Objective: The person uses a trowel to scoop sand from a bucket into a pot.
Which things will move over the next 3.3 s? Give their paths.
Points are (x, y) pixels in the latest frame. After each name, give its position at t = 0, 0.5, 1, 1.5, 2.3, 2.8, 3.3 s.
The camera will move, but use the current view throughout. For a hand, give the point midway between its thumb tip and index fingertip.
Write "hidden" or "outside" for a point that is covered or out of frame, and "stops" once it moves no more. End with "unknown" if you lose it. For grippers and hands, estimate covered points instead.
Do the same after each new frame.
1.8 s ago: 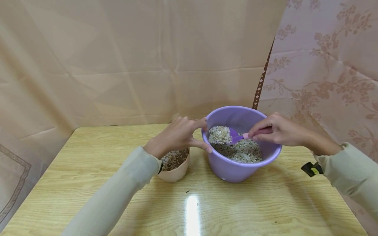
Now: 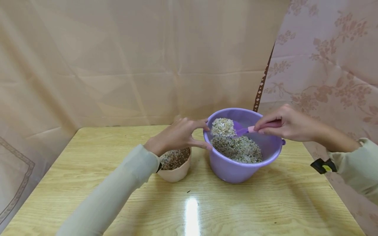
purple trowel with pink handle: (240, 130) (238, 128) (233, 128) (221, 131) (212, 135) (205, 138) (199, 140)
left hand: (212, 141) (207, 138) (192, 138) (180, 149) (164, 155) (153, 164) (153, 165)
right hand: (258, 134) (257, 131) (252, 131) (239, 133) (227, 138) (219, 140) (211, 141)

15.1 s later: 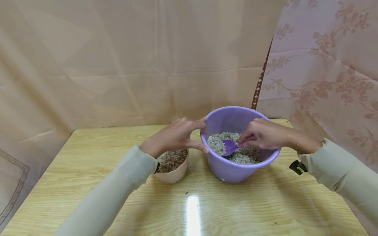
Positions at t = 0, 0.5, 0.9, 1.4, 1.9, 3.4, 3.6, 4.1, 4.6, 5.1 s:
purple trowel with pink handle: (234, 146) (234, 145) (234, 144) (235, 143) (235, 142) (236, 137) (236, 137) (236, 135) (238, 134) (239, 132)
right hand: (239, 146) (240, 146) (241, 144) (244, 143) (244, 142) (249, 137) (249, 137) (251, 135) (253, 134) (254, 132)

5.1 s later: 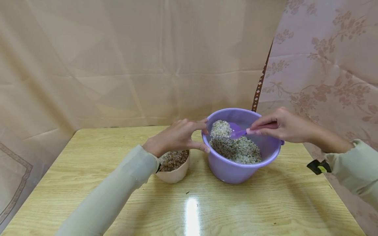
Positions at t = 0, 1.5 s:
purple trowel with pink handle: (239, 133) (236, 124)
left hand: (209, 145) (197, 141)
right hand: (254, 133) (252, 125)

